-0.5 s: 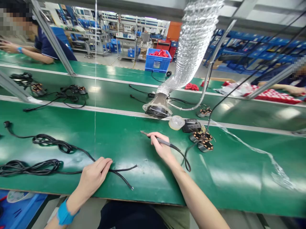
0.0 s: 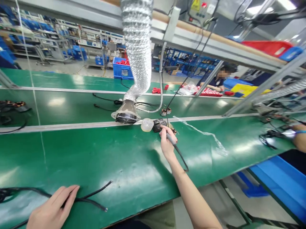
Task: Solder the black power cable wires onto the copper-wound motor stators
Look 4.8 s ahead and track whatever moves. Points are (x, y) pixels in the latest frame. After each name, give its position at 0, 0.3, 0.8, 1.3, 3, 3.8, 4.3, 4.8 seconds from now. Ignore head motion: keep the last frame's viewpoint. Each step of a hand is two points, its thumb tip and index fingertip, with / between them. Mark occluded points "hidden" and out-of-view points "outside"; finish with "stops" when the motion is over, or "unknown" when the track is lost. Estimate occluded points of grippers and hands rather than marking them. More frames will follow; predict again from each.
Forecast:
soldering iron: (170, 138) (158, 142) (168, 144) (237, 156) (152, 157) (136, 160) stops
copper-wound motor stator: (172, 140) (172, 140) (172, 140) (172, 140) (152, 152) (125, 155) stops
black power cable: (10, 193) (10, 193) outside outside outside hidden hidden hidden
right hand: (164, 129)/(160, 127) (154, 134)/(151, 131) (166, 133)/(164, 128) (226, 139)/(219, 131) (142, 158)/(138, 146) (123, 168)/(129, 148) (123, 167)/(129, 148) (127, 163)/(130, 150)

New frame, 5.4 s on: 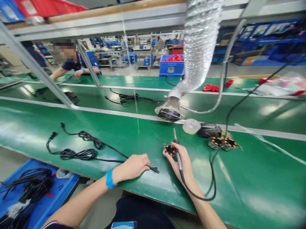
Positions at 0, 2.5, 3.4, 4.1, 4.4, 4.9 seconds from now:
soldering iron: (179, 158) (166, 157) (162, 138) (187, 160) (187, 158) (190, 159)
copper-wound motor stator: (170, 151) (154, 150) (160, 150) (163, 152) stops
left hand: (150, 169)/(148, 169) (156, 152)/(159, 153) (155, 146)/(155, 146) stops
right hand: (167, 152)/(170, 143) (157, 150)/(156, 143) (153, 144)/(156, 135) (176, 151)/(169, 153) (174, 150)/(168, 154) (178, 150)/(171, 152)

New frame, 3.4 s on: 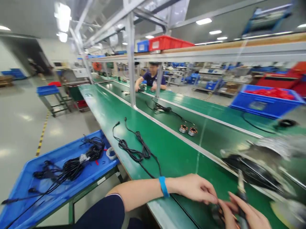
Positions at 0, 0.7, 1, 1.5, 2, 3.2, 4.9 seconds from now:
soldering iron: (242, 207) outside outside outside outside outside (234, 197)
copper-wound motor stator: (222, 215) (231, 224) stops
black power cable: (143, 146) (152, 150) (153, 150) (154, 150) (154, 150) (154, 150) (143, 145)
left hand: (218, 205)/(215, 203) (224, 207)/(213, 206) (225, 207)/(215, 206) (225, 206)/(215, 206) (226, 207)/(214, 206) (228, 208)/(216, 208) (217, 204)/(214, 205)
right hand: (219, 201)/(226, 191) outside outside outside outside outside (211, 187)/(215, 176)

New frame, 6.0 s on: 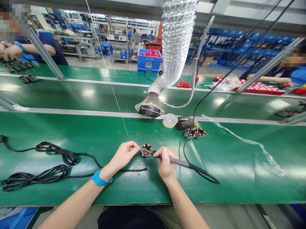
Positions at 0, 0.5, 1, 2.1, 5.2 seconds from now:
black power cable: (61, 153) (61, 153) (62, 153) (62, 153) (65, 167)
left hand: (142, 146)/(139, 152) (141, 147)/(138, 152) (142, 147)/(139, 152) (141, 147)/(138, 151) outside
right hand: (164, 149)/(154, 158) (169, 148)/(157, 155) (165, 148)/(155, 156) (167, 147)/(155, 152) (274, 195)/(244, 194)

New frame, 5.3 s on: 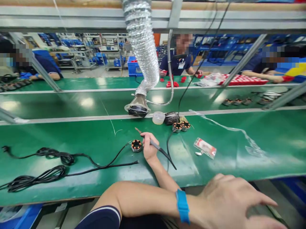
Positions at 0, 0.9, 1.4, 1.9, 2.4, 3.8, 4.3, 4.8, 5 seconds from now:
soldering iron: (153, 143) (142, 143) (140, 146) (139, 147) (138, 151) (154, 162) (155, 162) (157, 161) (151, 155)
black power cable: (59, 156) (58, 152) (57, 151) (57, 151) (58, 151) (60, 150) stops
left hand: outside/(288, 221) (121, 139)/(124, 142) (130, 151)/(129, 145) (130, 145)/(128, 147) stops
right hand: (162, 140)/(156, 144) (133, 138)/(134, 131) (134, 142)/(132, 136) (133, 141)/(131, 135) (132, 146)/(130, 140) (144, 155)/(140, 156) unknown

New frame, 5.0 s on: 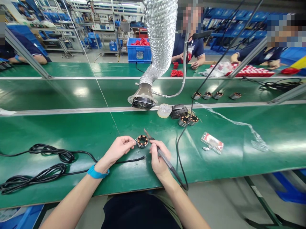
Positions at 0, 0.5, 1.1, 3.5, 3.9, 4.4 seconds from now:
soldering iron: (162, 154) (147, 145) (150, 148) (270, 138) (272, 138) (269, 136)
copper-wound motor stator: (142, 141) (142, 142) (145, 142) hidden (162, 142) (162, 142)
copper-wound motor stator: (197, 95) (197, 95) (197, 95) (177, 96) (184, 96) (209, 130)
left hand: (137, 141)/(134, 146) (136, 140)/(133, 146) (139, 141)/(135, 144) (187, 97)/(180, 94) (193, 94)/(187, 91) (203, 126)/(201, 120)
right hand: (154, 146)/(150, 142) (140, 145)/(141, 132) (143, 145)/(143, 134) (274, 132)/(275, 126) (269, 139)/(279, 134) (269, 138)/(277, 129)

